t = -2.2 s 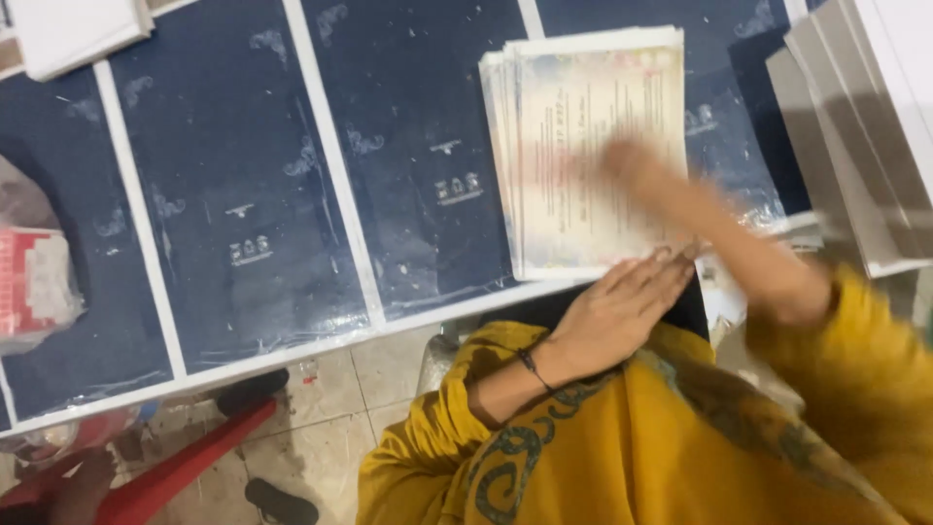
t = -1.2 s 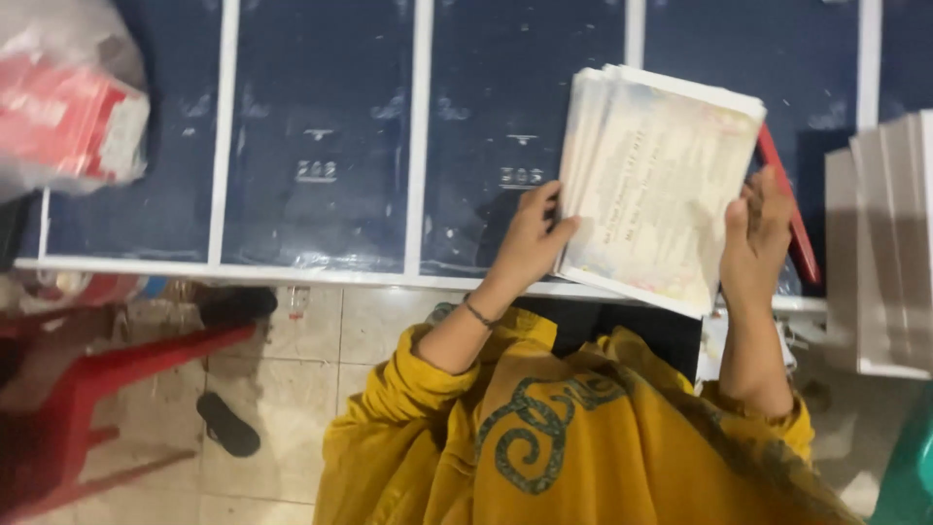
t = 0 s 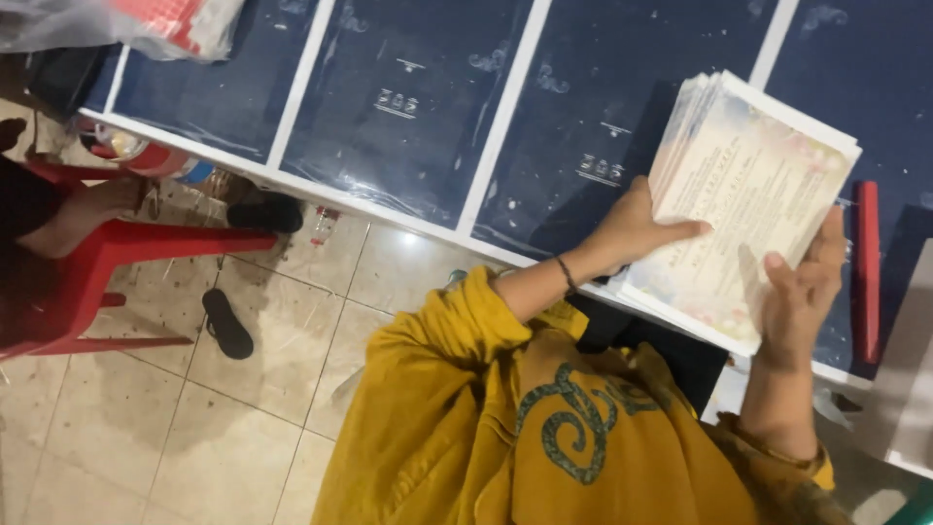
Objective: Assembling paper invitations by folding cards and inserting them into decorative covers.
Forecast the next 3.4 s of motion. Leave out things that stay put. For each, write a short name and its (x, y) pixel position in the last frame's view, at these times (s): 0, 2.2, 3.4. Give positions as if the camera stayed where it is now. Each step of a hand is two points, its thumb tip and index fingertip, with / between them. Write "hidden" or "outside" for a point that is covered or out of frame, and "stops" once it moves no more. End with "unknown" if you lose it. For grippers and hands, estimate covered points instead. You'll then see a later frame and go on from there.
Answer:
stack of floral invitations: (736, 211) (666, 191) (677, 181)
left hand: (702, 227)/(663, 192) (630, 225)/(625, 150) (559, 134)/(552, 126)
right hand: (768, 256)/(823, 203) (788, 118)/(874, 30) outside/(852, 112)

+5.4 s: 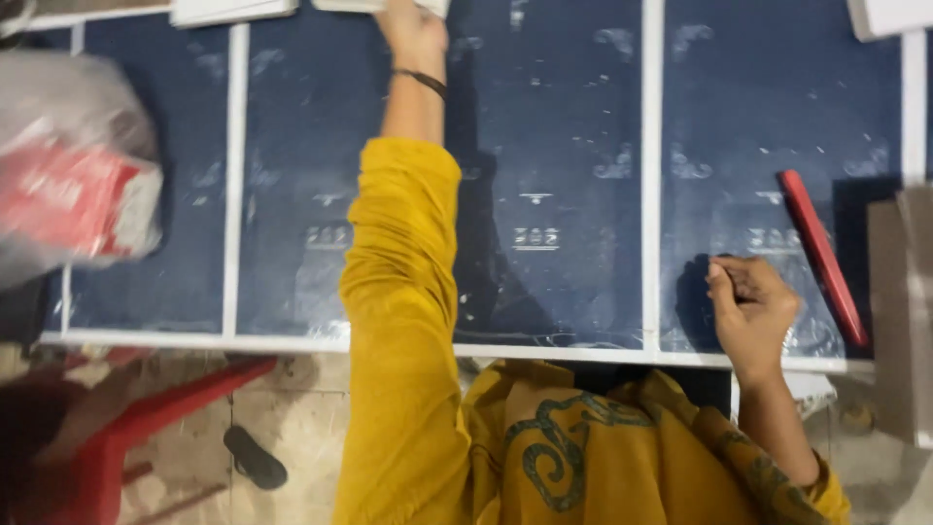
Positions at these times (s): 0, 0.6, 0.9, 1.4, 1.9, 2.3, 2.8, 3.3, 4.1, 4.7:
red folding stick: (822, 258) (822, 258) (822, 258) (822, 258) (822, 258) (822, 258) (822, 258) (822, 258) (806, 344) (725, 395)
stack of floral invitations: (372, 6) outside outside outside outside outside outside hidden hidden hidden
floral invitation cover: hidden hidden hidden hidden hidden hidden hidden (283, 148) (478, 187) (632, 289)
left hand: outside outside (533, 52)/(494, 12) (547, 123)/(522, 78) (575, 120)/(574, 130) (593, 132)/(584, 142) (591, 132)/(582, 147) (466, 121)/(453, 104) (411, 216)/(412, 202) (601, 321)/(609, 303)
right hand: (717, 265)/(714, 265) (726, 266)/(723, 271) (724, 268)/(716, 271) (744, 316)/(749, 306) (712, 259)/(733, 279) (729, 252)/(740, 275) (731, 250)/(742, 271) unknown

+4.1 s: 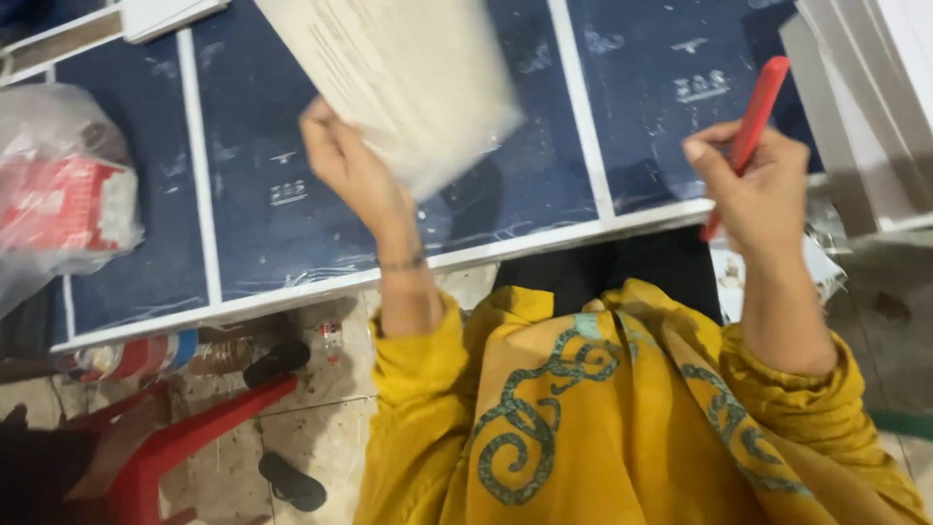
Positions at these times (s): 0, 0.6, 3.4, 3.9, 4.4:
red folding stick: (745, 146) (692, 235) (812, 211) (759, 176) (753, 163)
floral invitation cover: (401, 76) (575, 152) (500, 189) (493, 188) (523, 169)
white insert card: hidden hidden (679, 180) (642, 180) (635, 172)
left hand: (347, 119)/(343, 101) (555, 192)/(557, 171) (590, 218)/(578, 185) (568, 223)/(559, 197) (573, 221)/(563, 186)
right hand: (688, 143)/(689, 144) (662, 239)/(654, 214) (809, 189)/(795, 132) (717, 120)/(746, 155) (699, 132)/(732, 127)

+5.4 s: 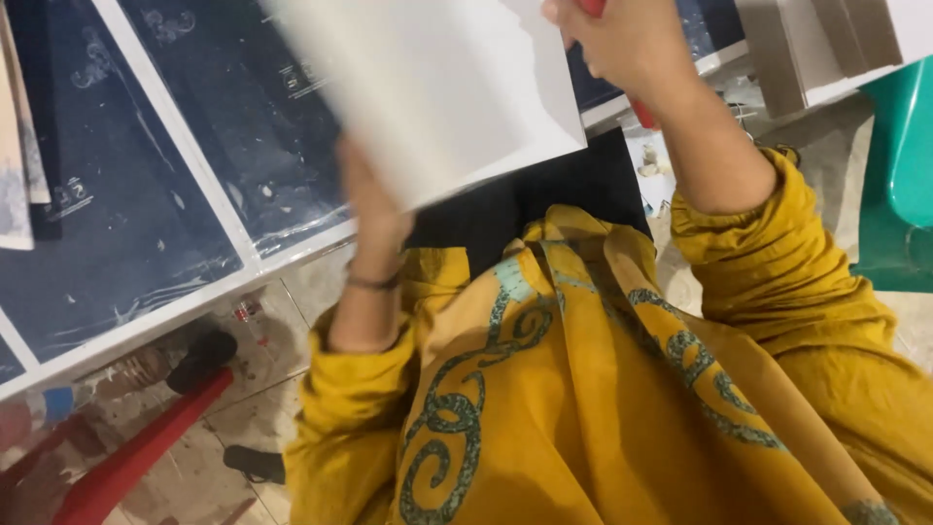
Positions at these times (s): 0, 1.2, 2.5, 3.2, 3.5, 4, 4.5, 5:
red folding stick: (612, 44) (472, 114) (626, 24) (621, 31) (623, 38) outside (620, 104) (566, 129)
floral invitation cover: (401, 88) (436, 19) outside stops
floral invitation cover: hidden outside outside outside outside outside (439, 14) (420, 55)
left hand: (384, 126)/(395, 122) (569, 217)/(568, 167) (60, 118)/outside outside outside outside (501, 89)/(501, 98) (505, 150)/(488, 140)
right hand: (560, 5)/(583, 21) (440, 74)/(484, 89) outside/(633, 21) (603, 7)/outside (604, 11)/outside (626, 1)/(646, 2) (583, 94)/(552, 83) (521, 148)/(512, 124)

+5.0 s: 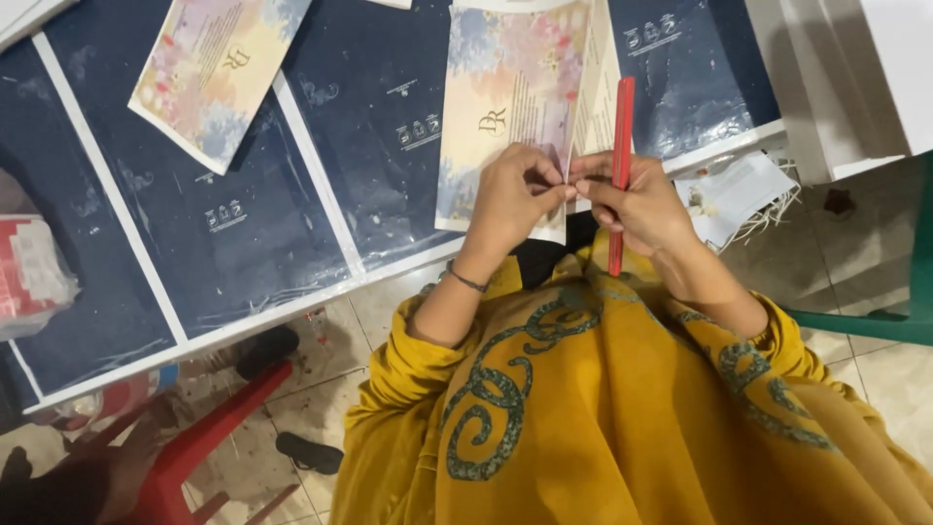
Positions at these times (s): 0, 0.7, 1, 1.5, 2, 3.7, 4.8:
red folding stick: (621, 175) (608, 193) (606, 184) (612, 167) (610, 177) hidden (695, 110)
floral invitation cover: (507, 117) (495, 121) (499, 103) (501, 94) (498, 110) (498, 99) (438, 155)
left hand: (567, 190)/(554, 182) (552, 223)/(543, 199) (546, 209)/(557, 191) (546, 188)/(552, 174) (567, 171)/(553, 174) (422, 170)/(424, 168) (521, 180)/(508, 152)
right hand: (580, 188)/(573, 168) (573, 207)/(577, 196) (574, 195)/(583, 190) (580, 176)/(587, 175) (570, 192)/(586, 195) unknown

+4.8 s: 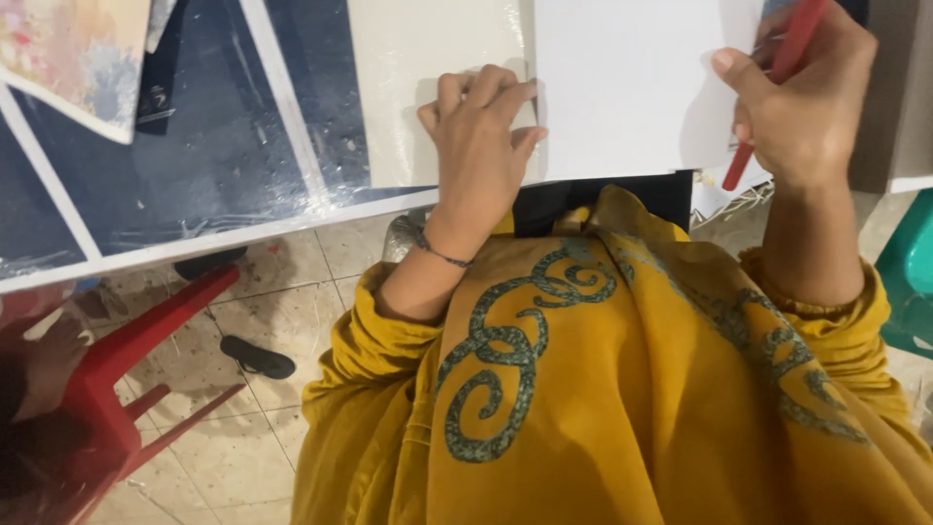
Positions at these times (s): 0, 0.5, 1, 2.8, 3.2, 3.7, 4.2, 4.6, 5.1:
red folding stick: (776, 80) (755, 37) (767, 60) hidden outside outside (773, 82) (737, 109) (752, 110)
floral invitation cover: (452, 80) (460, 61) (461, 81) (609, 10) (613, 2) (611, 2) hidden hidden hidden
white insert card: (641, 85) (622, 76) (640, 93) hidden hidden hidden hidden hidden hidden
floral invitation cover: outside outside outside outside outside outside (663, 26) (653, 18) (659, 18)
left hand: (546, 130)/(539, 91) (540, 132)/(544, 93) (474, 220)/(456, 246) (614, 194)/(641, 147) outside outside outside (717, 159)/(660, 132) (684, 163)/(666, 137)
right hand: (717, 49)/(760, 49) (688, 59)/(733, 68) (701, 94)/(742, 87) unknown

